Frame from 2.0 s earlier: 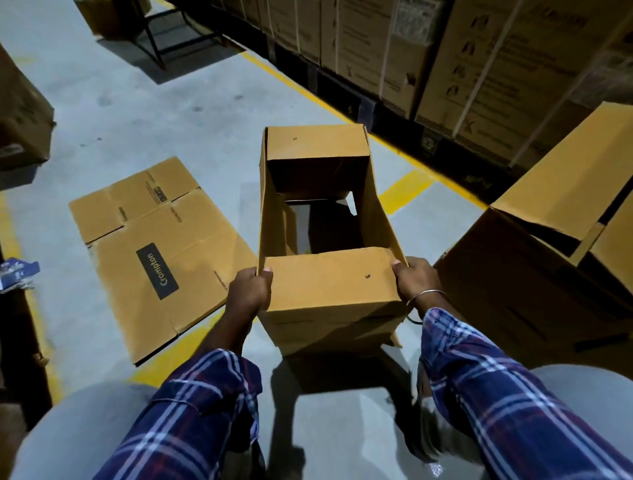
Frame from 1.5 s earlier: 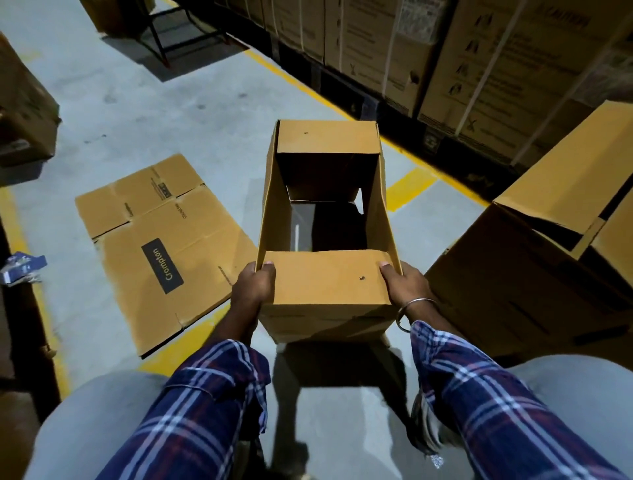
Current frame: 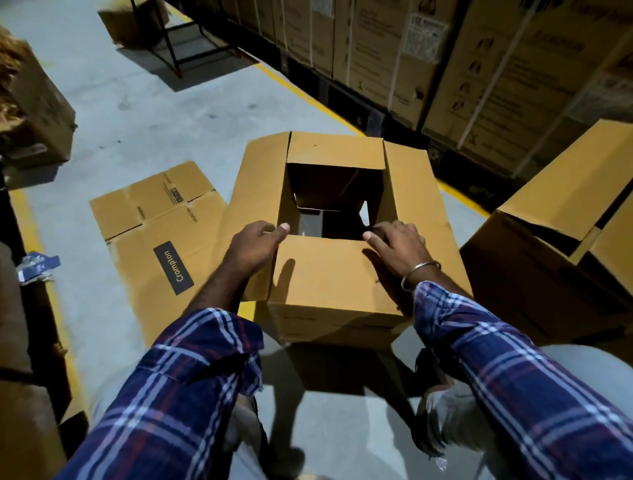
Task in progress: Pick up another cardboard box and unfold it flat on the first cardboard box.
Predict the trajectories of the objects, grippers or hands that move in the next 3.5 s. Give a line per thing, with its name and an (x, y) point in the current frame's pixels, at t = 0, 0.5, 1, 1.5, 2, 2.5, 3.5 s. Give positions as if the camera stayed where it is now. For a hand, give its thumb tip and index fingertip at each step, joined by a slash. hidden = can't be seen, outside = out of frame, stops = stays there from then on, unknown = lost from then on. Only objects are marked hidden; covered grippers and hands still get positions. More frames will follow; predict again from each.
brown Crompton cardboard box: (334, 236) (336, 243) (333, 242) (329, 249) (324, 259) (326, 245) (325, 246)
left hand: (286, 221)/(277, 226) (278, 220)/(277, 228) (305, 255)/(293, 249) (319, 261)/(306, 249) (318, 249)/(307, 237) (311, 242)/(300, 232) (316, 241)/(305, 230)
right hand: (368, 232)/(375, 232) (365, 311)/(359, 287) (353, 323)/(346, 314) (357, 336)/(345, 331) (339, 240)/(343, 226) (345, 150)/(347, 117) (331, 162)/(339, 143)

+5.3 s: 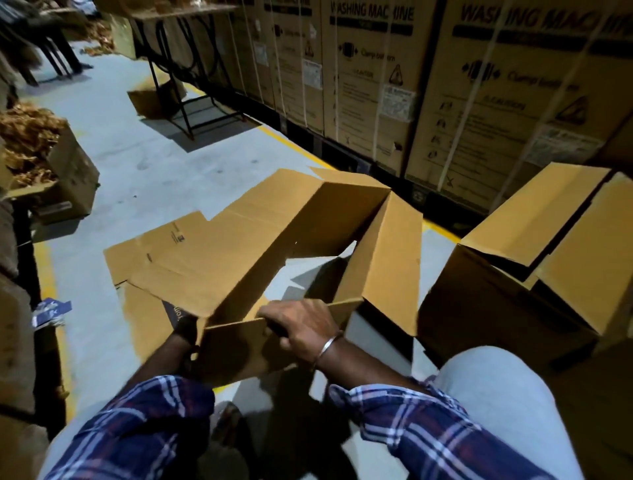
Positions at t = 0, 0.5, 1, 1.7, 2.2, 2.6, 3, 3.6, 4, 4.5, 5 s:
brown Crompton cardboard box: (292, 269) (314, 272) (332, 270) (235, 208) (309, 301) (312, 300) (315, 304) (339, 303) (340, 306) (328, 302) (333, 303)
left hand: (192, 314)/(204, 328) (223, 331)/(226, 334) (262, 334)/(252, 335) (89, 241)/(109, 235) (276, 289)/(265, 291) (350, 343)/(348, 343) (346, 378)/(342, 369) (290, 348)/(263, 307) (297, 373)/(273, 362) (276, 329)/(267, 334) (279, 337)/(271, 343)
right hand: (279, 333)/(260, 316) (257, 313)/(263, 276) (272, 310)/(281, 298) (310, 230)/(307, 222) (356, 329)/(353, 351) (336, 278)/(350, 278) (311, 314)/(321, 302) (402, 321)/(421, 303) (359, 324)/(366, 329) (380, 330)/(385, 327) (344, 319)/(351, 315)

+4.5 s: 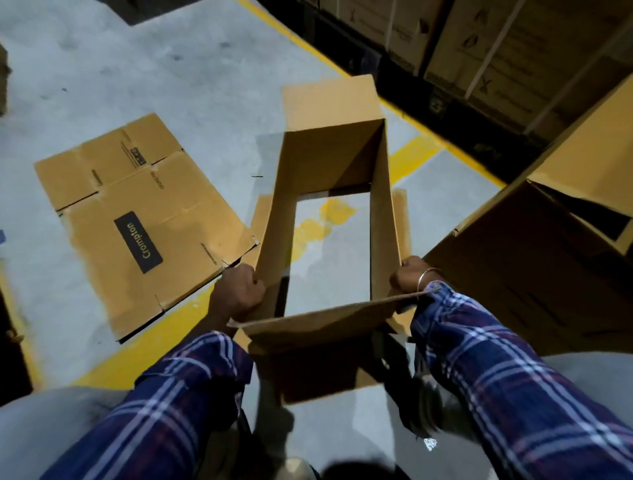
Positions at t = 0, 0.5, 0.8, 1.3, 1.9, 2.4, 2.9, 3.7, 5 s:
brown Crompton cardboard box: (326, 247) (335, 250) (334, 260) (332, 260) (330, 253) (329, 258) (333, 254) (331, 268) (318, 252)
left hand: (260, 281)/(249, 287) (265, 291)/(255, 299) (266, 293)/(256, 296) (264, 310)/(257, 306) (268, 283)/(249, 285) (266, 280)/(249, 267) (269, 282)/(243, 285) (253, 327)/(249, 331) (227, 283)/(223, 297)
right hand: (391, 282)/(395, 277) (355, 283)/(361, 271) (354, 379)/(354, 341) (343, 359)/(344, 349) (334, 191)/(337, 159) (333, 169)/(338, 147) (326, 216)/(334, 201) (326, 380)/(338, 357) (316, 189)/(329, 216)

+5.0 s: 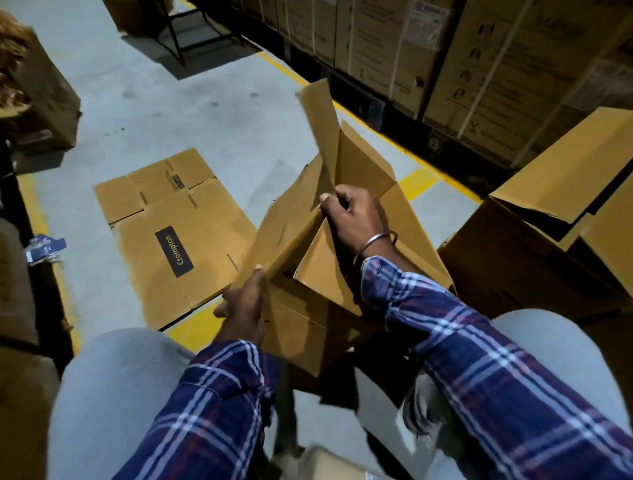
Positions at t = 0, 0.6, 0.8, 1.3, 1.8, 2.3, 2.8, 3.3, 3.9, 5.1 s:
brown Crompton cardboard box: (326, 247) (341, 204) (333, 195) (329, 200) (325, 225) (340, 188) (342, 236) (339, 239) (314, 198) (196, 251)
left hand: (254, 274)/(247, 291) (239, 254)/(242, 252) (229, 212)/(224, 205) (231, 203)/(222, 196) (248, 200)/(246, 197) (266, 183)/(249, 179) (272, 253)/(272, 240) (288, 269)/(288, 259) (249, 215)/(243, 200) (175, 328)/(178, 327)
right hand: (326, 193)/(334, 213) (365, 189)/(375, 200) (405, 197)/(407, 201) (469, 235)/(486, 227) (344, 307)/(340, 335) (384, 221)/(392, 217) (371, 275)/(371, 266) (362, 280)/(364, 275) (372, 234)/(389, 229) (255, 280)/(254, 279)

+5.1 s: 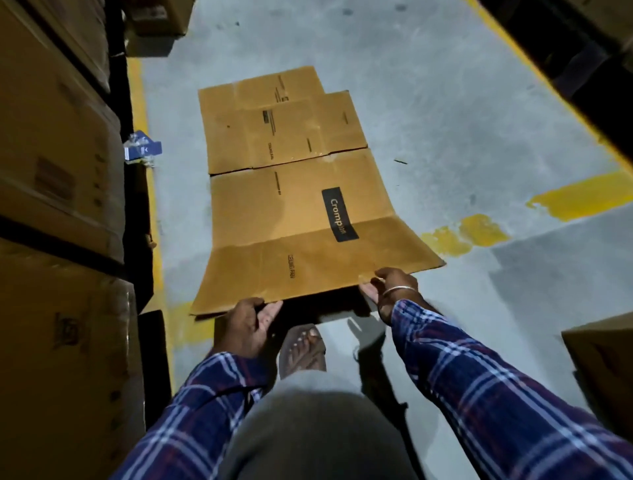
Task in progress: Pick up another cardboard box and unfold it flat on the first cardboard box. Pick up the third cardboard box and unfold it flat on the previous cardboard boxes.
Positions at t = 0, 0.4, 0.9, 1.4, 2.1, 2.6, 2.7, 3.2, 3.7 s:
brown Crompton cardboard box: (297, 203) (282, 174) (302, 170) stops
brown cardboard box with flaps: (603, 366) (603, 366) (603, 366) (603, 366) (603, 366) outside outside outside outside
left hand: (265, 302)/(267, 298) (258, 256)/(261, 258) (256, 234)/(256, 247) (335, 237)/(333, 230) outside outside outside outside outside
right hand: (376, 277)/(373, 273) (347, 217)/(348, 221) (360, 211)/(361, 210) (440, 227)/(427, 227) unknown

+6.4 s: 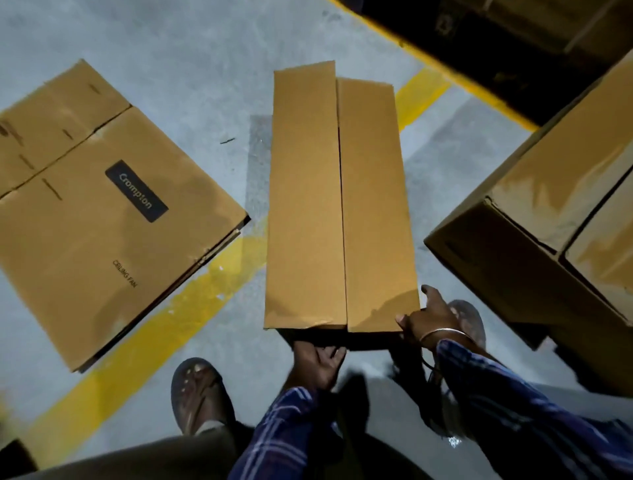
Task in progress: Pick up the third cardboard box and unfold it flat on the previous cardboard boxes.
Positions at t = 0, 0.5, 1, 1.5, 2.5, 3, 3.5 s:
brown cardboard box with flaps: (338, 208) (333, 215) (338, 213) (363, 219) (322, 214) stops
right hand: (400, 318)/(420, 289) (337, 314)/(387, 277) (358, 331)/(389, 276) (451, 297)/(494, 267) (399, 272)/(396, 286) (398, 272)/(391, 289) (387, 245)/(396, 242)

